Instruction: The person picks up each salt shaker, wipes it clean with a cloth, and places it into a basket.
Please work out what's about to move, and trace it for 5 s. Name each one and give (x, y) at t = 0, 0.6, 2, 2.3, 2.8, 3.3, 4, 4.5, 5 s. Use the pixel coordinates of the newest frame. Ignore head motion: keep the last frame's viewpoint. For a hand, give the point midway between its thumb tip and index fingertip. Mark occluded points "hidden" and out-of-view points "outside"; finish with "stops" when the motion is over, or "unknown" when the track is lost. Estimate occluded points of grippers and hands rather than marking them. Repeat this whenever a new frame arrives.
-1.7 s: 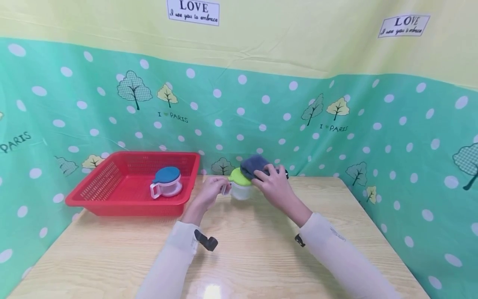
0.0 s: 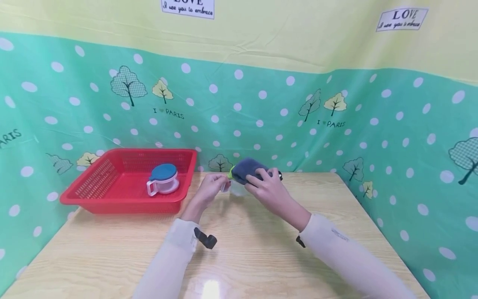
salt shaker with green lid: (238, 183) (242, 178) (233, 165) (234, 166) (234, 166) (235, 166) (233, 166) (234, 165) hidden
dark blue-gray cloth: (248, 170) (254, 157) (241, 198) (249, 190) (247, 193) (250, 191) (240, 194) (253, 183) hidden
left hand: (225, 184) (225, 182) (217, 171) stops
right hand: (246, 187) (255, 168) (245, 199) (250, 191) (249, 193) (252, 191) (244, 194) (255, 180) unknown

